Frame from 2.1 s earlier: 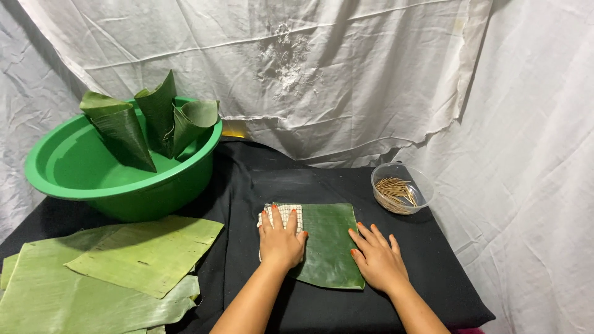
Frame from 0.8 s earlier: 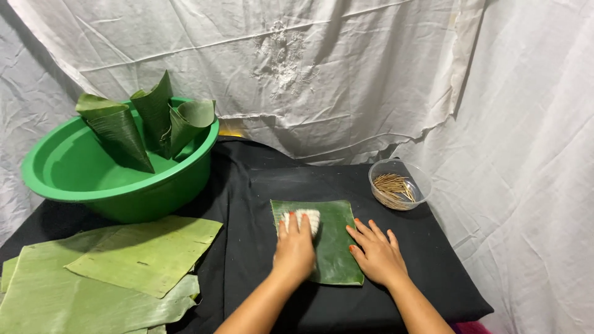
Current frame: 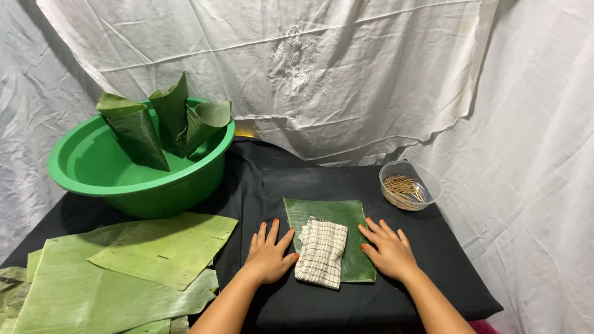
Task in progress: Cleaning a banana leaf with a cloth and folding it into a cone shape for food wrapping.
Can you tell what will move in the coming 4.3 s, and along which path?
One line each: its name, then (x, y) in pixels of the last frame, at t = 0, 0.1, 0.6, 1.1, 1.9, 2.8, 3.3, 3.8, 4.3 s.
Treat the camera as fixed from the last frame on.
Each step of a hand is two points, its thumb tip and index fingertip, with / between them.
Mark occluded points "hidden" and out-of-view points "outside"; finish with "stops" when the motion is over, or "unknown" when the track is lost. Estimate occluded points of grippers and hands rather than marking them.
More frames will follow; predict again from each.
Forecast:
white checkered cloth: (321, 252) (321, 252) (318, 246) (340, 246) (316, 237) (308, 223) (342, 218) (311, 226) (337, 221)
right hand: (364, 245)/(359, 226) (361, 242)/(361, 225) (301, 249)/(316, 222) (330, 253)/(333, 224) (305, 246)/(310, 217) (299, 230)/(304, 204) (330, 223)/(337, 200) (300, 233)/(306, 206) (326, 226)/(331, 202)

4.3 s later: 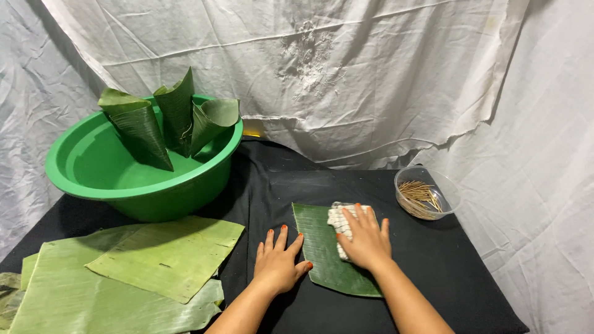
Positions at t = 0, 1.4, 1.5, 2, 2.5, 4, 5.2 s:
white checkered cloth: (351, 229) (353, 237) (343, 240) (357, 252) (337, 253) (342, 234) (372, 259)
right hand: (338, 234)/(343, 208) (340, 239)/(349, 213) (330, 242)/(339, 214) (344, 254)/(351, 225) (325, 256)/(330, 226) (332, 237)/(336, 210) (373, 266)/(365, 241)

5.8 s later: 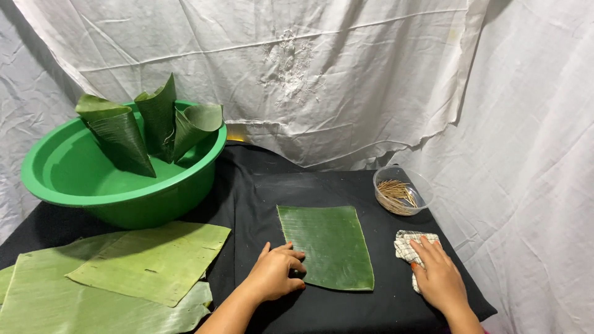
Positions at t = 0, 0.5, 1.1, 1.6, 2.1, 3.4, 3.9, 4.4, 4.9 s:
dark green banana leaf piece: (326, 246) (325, 243) (328, 241) (339, 251) (328, 256) (322, 257) (322, 259) (323, 262) (322, 264)
left hand: (304, 288)/(305, 275) (301, 277)/(299, 278) (296, 276)/(305, 258) (292, 251)/(297, 249) (282, 245)/(286, 240) (293, 262)/(289, 244) (290, 221)/(288, 213) (288, 228)/(291, 228) (289, 228)/(291, 228)
right hand: (416, 266)/(412, 242) (359, 291)/(355, 267) (368, 278)/(359, 269) (386, 260)/(377, 254) (365, 206)/(361, 211) (351, 217)/(345, 208) (351, 218)/(343, 206) (346, 220)/(342, 208) (346, 218)/(347, 210)

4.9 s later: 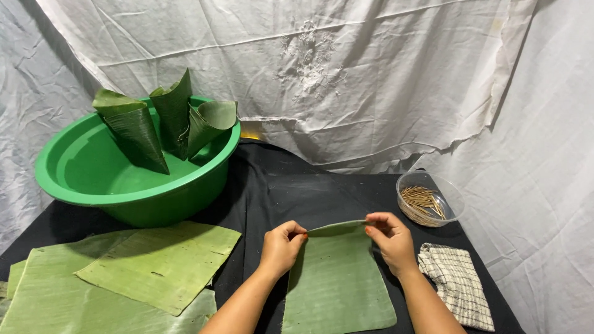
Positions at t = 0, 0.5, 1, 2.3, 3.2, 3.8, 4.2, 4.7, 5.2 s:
dark green banana leaf piece: (340, 279) (340, 273) (344, 272) (327, 256) (330, 244) (336, 240) (330, 257) (324, 243) (332, 233)
left hand: (305, 235)/(307, 236) (307, 231)/(311, 231) (303, 238)/(304, 227) (297, 240)/(289, 215) (310, 239)/(291, 257) (335, 260)/(328, 226) (319, 276)/(322, 240) (319, 271)/(316, 244) (313, 253)/(308, 225)
right hand: (367, 228)/(368, 219) (387, 214)/(360, 216) (363, 233)/(361, 226) (350, 249)/(337, 239) (342, 264)/(338, 251) (347, 250)/(351, 252) (333, 276)/(356, 277) (339, 237)/(341, 209) (338, 237)/(336, 248)

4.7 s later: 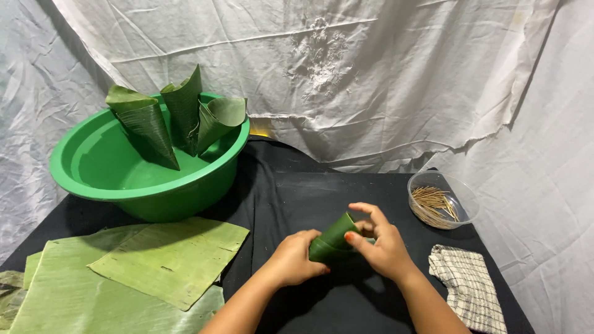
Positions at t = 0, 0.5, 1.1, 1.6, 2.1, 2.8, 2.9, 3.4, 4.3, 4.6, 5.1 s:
dark green banana leaf piece: (332, 241) (340, 232) (342, 236) (331, 251) (326, 261) (324, 263) (324, 266) (322, 257) (326, 248) (326, 250) (329, 255)
left hand: (327, 270)/(325, 242) (321, 252)/(317, 224) (324, 249)/(317, 221) (319, 241)/(315, 248) (319, 246)/(315, 252) (321, 248)/(315, 252) (321, 250)/(315, 254) (317, 237)/(312, 240) (319, 236)/(314, 241) (321, 239)/(315, 241) (324, 242)/(318, 242)
right hand: (348, 236)/(350, 208) (347, 236)/(345, 247) (345, 244)/(348, 231) (338, 258)/(336, 246) (335, 273)/(333, 263) (340, 258)/(350, 274) (339, 261)/(345, 281) (343, 252)/(335, 259) (338, 254)/(343, 244) (341, 249)/(335, 249) (343, 250)/(335, 257)

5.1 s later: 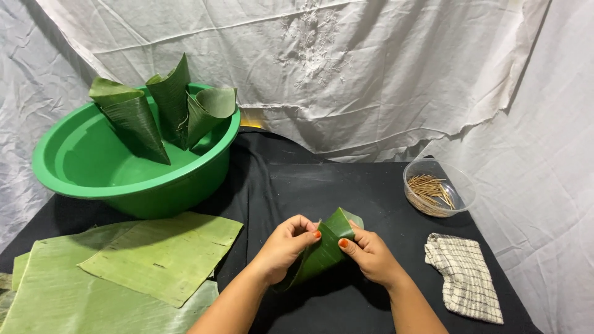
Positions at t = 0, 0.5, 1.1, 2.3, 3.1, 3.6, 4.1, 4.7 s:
dark green banana leaf piece: (324, 247) (328, 240) (329, 240) (345, 231) (343, 239) (340, 280) (340, 279) (344, 273)
left hand: (319, 234)/(313, 234) (324, 259)/(330, 220) (328, 257)/(320, 216) (330, 246)/(330, 217) (332, 248)/(329, 216) (331, 270)/(336, 230) (326, 274)/(319, 258) (323, 270)/(317, 268)
right hand: (338, 241)/(331, 248) (346, 232)/(338, 231) (339, 237)/(333, 229) (355, 222)/(362, 201) (356, 224)/(352, 228) (343, 255)/(339, 261) (337, 259)/(337, 260) (339, 241)/(335, 230)

